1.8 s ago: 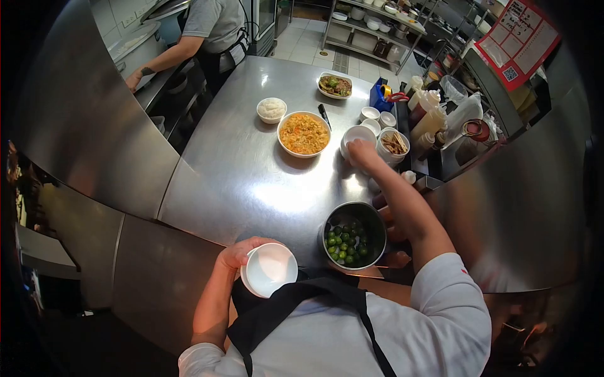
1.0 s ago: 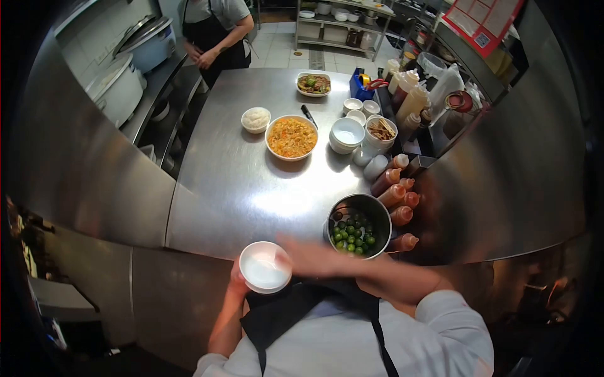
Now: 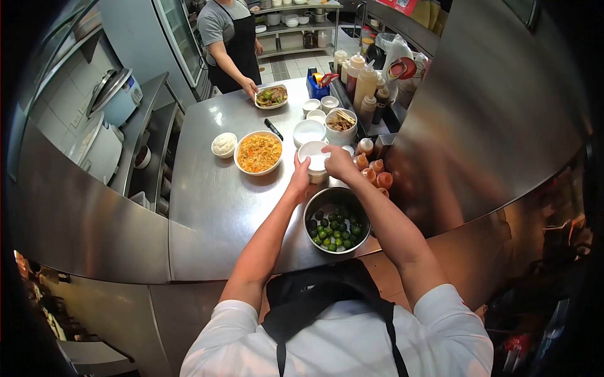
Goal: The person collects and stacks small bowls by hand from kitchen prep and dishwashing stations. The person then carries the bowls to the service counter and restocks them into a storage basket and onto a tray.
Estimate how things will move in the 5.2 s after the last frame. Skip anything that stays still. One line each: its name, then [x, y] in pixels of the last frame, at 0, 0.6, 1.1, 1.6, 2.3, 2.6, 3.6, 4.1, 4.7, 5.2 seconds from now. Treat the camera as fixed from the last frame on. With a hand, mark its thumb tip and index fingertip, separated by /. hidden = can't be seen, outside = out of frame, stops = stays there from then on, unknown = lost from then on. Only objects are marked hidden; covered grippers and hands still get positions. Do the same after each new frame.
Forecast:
left hand: [307, 158]/[302, 150] [311, 157]/[303, 152] [311, 171]/[308, 167] [308, 138]/[305, 135] [306, 153]/[307, 156] [275, 171]/[269, 163] [441, 303]/[437, 297] [542, 287]/[540, 287] unknown
right hand: [329, 161]/[323, 153] [344, 154]/[345, 146] [380, 193]/[377, 191] [415, 240]/[411, 237] [409, 288]/[400, 286] [420, 316]/[415, 313] outside [476, 356]/[471, 356] unknown

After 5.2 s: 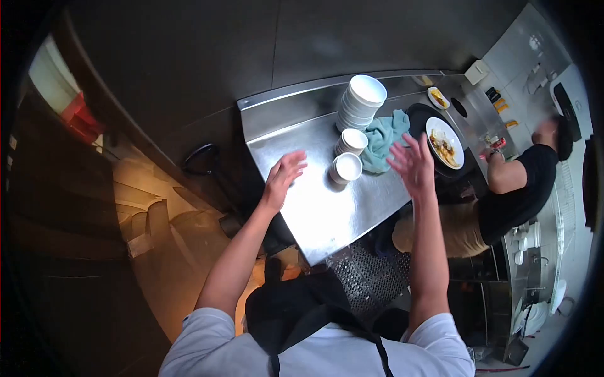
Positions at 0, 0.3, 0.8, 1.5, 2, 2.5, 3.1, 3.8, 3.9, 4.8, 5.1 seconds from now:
tall stack of white bowls: [361, 103] [360, 102] [335, 104] [290, 177] [284, 280] [301, 295] [320, 284] [319, 279] [319, 279] [333, 274] [334, 271]
stack of small white sauce dishes: [345, 169] [345, 169] [345, 169] [345, 169] [345, 169] [345, 169] [347, 179] [353, 295] [353, 295] [365, 279] [365, 279]
left hand: [283, 159]/[301, 152] [336, 94]/[336, 98] [325, 103]/[318, 98] [253, 177]/[276, 158] [242, 275]/[290, 257] [261, 291]/[314, 270] [284, 287]/[325, 258] [302, 281]/[333, 253] [302, 281]/[333, 253] [315, 274]/[348, 250] [314, 274]/[350, 249]
right hand: [422, 137]/[402, 137] [373, 84]/[366, 95] [348, 95]/[332, 102] [301, 169]/[291, 174] [293, 267]/[292, 238] [362, 191]/[353, 192] [352, 174]/[339, 182] [367, 301]/[333, 279] [367, 301]/[333, 278] [399, 220]/[368, 211] [372, 143]/[361, 154]

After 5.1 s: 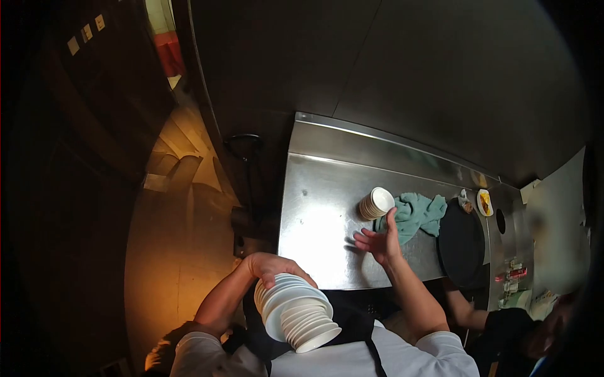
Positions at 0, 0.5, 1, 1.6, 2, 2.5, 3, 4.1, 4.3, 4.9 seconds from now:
tall stack of white bowls: [288, 302] [281, 299] [284, 299] [265, 293] [237, 284] [231, 288] [260, 289] [172, 327] [138, 333] [107, 367]
stack of small white sauce dishes: [309, 325] [302, 323] [305, 324] [283, 320] [259, 314] [249, 318] [267, 315] [155, 328] [123, 327] [94, 352]
stack of small white sauce dishes: [376, 204] [375, 201] [376, 203] [371, 208] [350, 342] [244, 348] [296, 354] [118, 369] [88, 355] hidden
left hand: [264, 288]/[315, 292] [256, 286]/[309, 290] [261, 285]/[310, 290] [242, 279]/[292, 285] [218, 263]/[270, 281] [218, 264]/[264, 291] [259, 274]/[289, 300] [179, 340]/[179, 339] [142, 349]/[143, 339] outside/[105, 359]
right hand: [395, 210]/[382, 217] [381, 195]/[366, 203] [381, 197]/[367, 203] [381, 204]/[363, 203] [344, 331]/[317, 312] [257, 371]/[231, 312] [300, 372]/[293, 321] [108, 368]/[130, 364] [86, 352]/[101, 358] unknown

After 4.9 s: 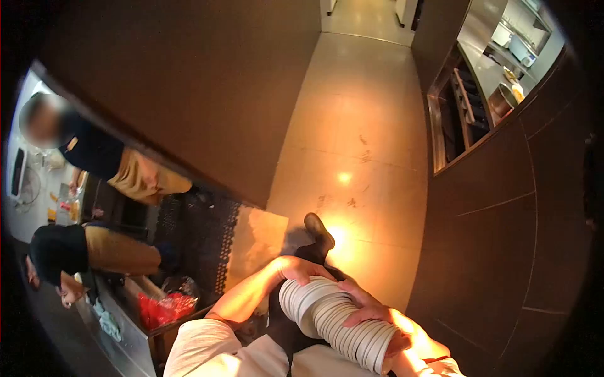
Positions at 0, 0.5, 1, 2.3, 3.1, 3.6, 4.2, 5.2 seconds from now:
tall stack of white bowls: [306, 300] [358, 112] [391, 36] outside outside outside outside [469, 8]
stack of small white sauce dishes: [334, 319] [386, 125] [406, 44] outside outside outside outside [472, 9]
stack of small white sauce dishes: hidden hidden [431, 11] outside outside outside outside [475, 2]
left hand: [302, 286]/[337, 291] [362, 88]/[384, 128] [388, 23]/[400, 47] outside outside outside outside/[440, 0] [470, 6]/[472, 11]

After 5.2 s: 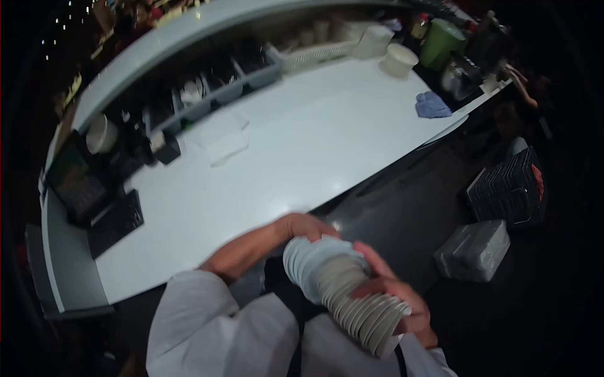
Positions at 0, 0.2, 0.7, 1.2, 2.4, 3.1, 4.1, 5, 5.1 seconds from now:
tall stack of white bowls: [314, 263] [325, 220] [363, 151] [371, 141] [360, 147] [360, 143] [361, 144] [354, 149] [353, 147]
stack of small white sauce dishes: [343, 287] [356, 236] [391, 154] [399, 140] [386, 148] [386, 145] [386, 146] [380, 145] [378, 144]
stack of small white sauce dishes: [376, 321] [400, 267] [436, 140] [442, 113] [347, 80] [340, 80] [337, 71] [277, 47] [277, 48]
left hand: [314, 243]/[339, 253] [317, 190]/[349, 215] [344, 133]/[373, 143] [352, 125]/[380, 134] [335, 136]/[367, 138] [335, 133]/[369, 135] [337, 132]/[370, 139] [331, 141]/[360, 139] [331, 141]/[360, 139]
right hand: [388, 333]/[355, 295] [401, 265]/[368, 227] [446, 128]/[397, 103] [441, 97]/[406, 93] [351, 62]/[342, 76] [339, 62]/[339, 61] [336, 77]/[340, 58] [285, 52]/[279, 40] [287, 52]/[280, 38]

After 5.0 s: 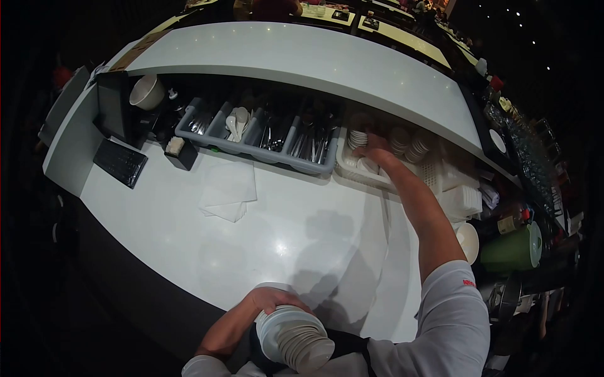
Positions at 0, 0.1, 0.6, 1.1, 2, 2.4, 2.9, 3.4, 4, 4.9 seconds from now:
stack of small white sauce dishes: [307, 348] [306, 346] [306, 346] [306, 346] [304, 345] [305, 344] [306, 343] [311, 339] [311, 356] [335, 369]
left hand: [264, 314]/[312, 319] [263, 315]/[311, 319] [265, 313]/[312, 320] [264, 312]/[311, 318] [263, 312]/[310, 318] [264, 311]/[309, 315] [264, 311]/[309, 316] [267, 308]/[304, 306] [285, 316]/[313, 311] [282, 307]/[312, 309]
right hand: [356, 153]/[363, 132] [358, 154]/[366, 130] [355, 137]/[371, 122] [356, 130]/[365, 119] [381, 132]/[389, 115] [377, 144]/[387, 116] [372, 144]/[377, 118] [378, 201]/[378, 192] [323, 364]/[297, 351] [338, 375]/[308, 372]

